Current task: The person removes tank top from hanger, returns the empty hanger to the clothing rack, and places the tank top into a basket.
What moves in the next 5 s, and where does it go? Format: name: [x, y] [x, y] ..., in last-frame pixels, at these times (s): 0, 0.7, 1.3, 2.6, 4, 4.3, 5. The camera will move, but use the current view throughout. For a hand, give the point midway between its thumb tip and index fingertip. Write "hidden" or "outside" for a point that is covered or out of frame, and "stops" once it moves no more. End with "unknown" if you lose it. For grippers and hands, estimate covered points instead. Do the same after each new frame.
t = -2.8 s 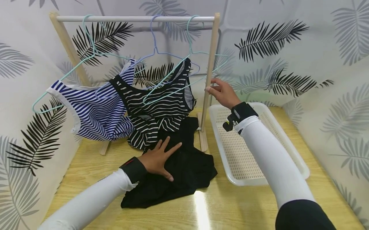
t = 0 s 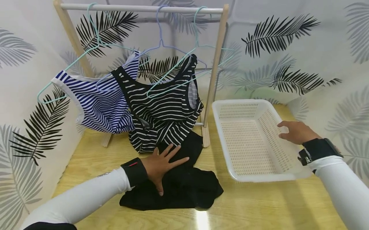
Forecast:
plain black tank top: [179, 182] [184, 181] [185, 183] [210, 157] [268, 143] [272, 141] [252, 153]
left hand: [178, 171] [181, 172] [181, 176] [195, 147] [255, 130] [260, 127] [242, 138]

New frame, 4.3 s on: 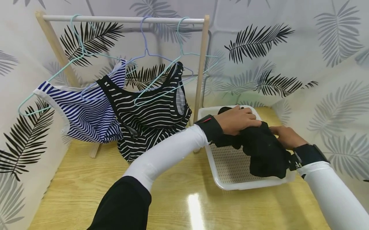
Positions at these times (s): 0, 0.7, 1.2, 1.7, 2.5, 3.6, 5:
plain black tank top: [255, 142] [239, 154] [240, 156] [234, 153] stops
left hand: [245, 129] [230, 140] [234, 140] [232, 142] [205, 130] [147, 93] [120, 83]
right hand: [261, 134] [261, 133] [261, 133] [261, 133] [260, 129] [217, 104] [199, 79]

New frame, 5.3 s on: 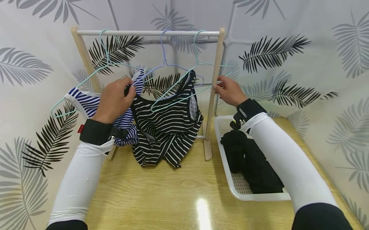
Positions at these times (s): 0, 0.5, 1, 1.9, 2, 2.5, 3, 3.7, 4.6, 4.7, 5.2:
black tank top with white stripes: [167, 120] [162, 118] [155, 116] [134, 125] [132, 127] [128, 149] [142, 155] [160, 158] [160, 163] stops
lavender-blue wire hanger: [164, 75] [158, 72] [143, 66] [110, 78] [104, 81] [108, 117] [139, 124] [174, 134] [170, 139] [171, 139] [173, 143]
left hand: [138, 89] [131, 86] [115, 83] [65, 104] [60, 109] [57, 131] [86, 132] [129, 139] [128, 146] [128, 147] [131, 149]
right hand: [212, 86] [212, 87] [213, 87] [212, 87] [212, 87] [212, 87] [213, 86] [213, 87] [218, 121] [216, 128] [216, 140]

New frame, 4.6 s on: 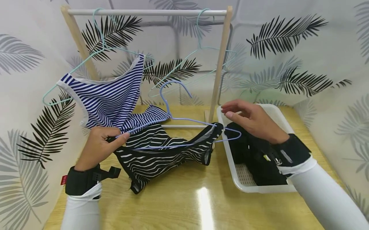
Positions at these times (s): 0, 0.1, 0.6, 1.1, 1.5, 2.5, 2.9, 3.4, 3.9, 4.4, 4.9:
lavender-blue wire hanger: [171, 131] [172, 131] [175, 135] [167, 137] [162, 137] [160, 131] [161, 126] [173, 123] [182, 129] stops
left hand: [127, 139] [127, 139] [130, 142] [123, 146] [118, 147] [116, 149] [119, 145] [135, 141] [144, 143] [144, 143] [142, 144]
right hand: [223, 112] [221, 120] [220, 133] [222, 134] [223, 132] [225, 119] [222, 125] [208, 139] [197, 156] [202, 156] [214, 146]

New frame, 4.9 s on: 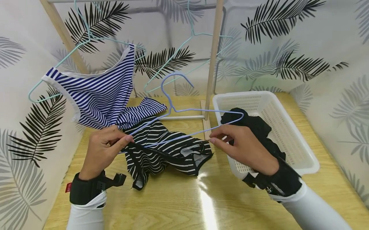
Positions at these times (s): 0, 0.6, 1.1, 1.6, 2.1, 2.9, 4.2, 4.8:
black tank top with white stripes: [163, 151] [162, 153] [163, 153] [163, 153] [164, 154] [165, 156] [163, 160] [163, 160]
lavender-blue wire hanger: [175, 123] [190, 139] [200, 137] [215, 135] [234, 129] [235, 131] [215, 137] [203, 136]
left hand: [136, 138] [146, 144] [148, 145] [144, 141] [140, 142] [154, 147] [155, 141] [153, 139]
right hand: [210, 138] [211, 132] [220, 129] [233, 129] [254, 122] [254, 123] [236, 128] [223, 128]

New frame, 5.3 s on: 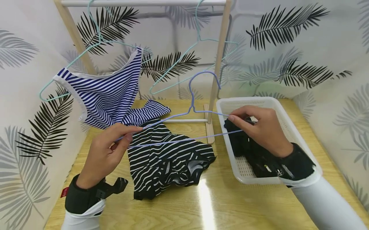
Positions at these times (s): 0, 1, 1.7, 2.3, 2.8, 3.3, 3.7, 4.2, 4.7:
lavender-blue wire hanger: [191, 125] [117, 69] [119, 45] [154, 50] [165, 56] [167, 57] [168, 57] [173, 54] [173, 54]
left hand: [140, 131] [63, 95] [70, 67] [116, 61] [132, 66] [137, 72] [134, 74] [148, 91] [172, 127]
right hand: [228, 118] [217, 81] stops

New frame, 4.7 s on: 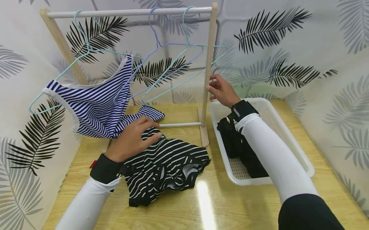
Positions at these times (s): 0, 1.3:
left hand: [164, 131] [172, 150]
right hand: [207, 86] [228, 103]

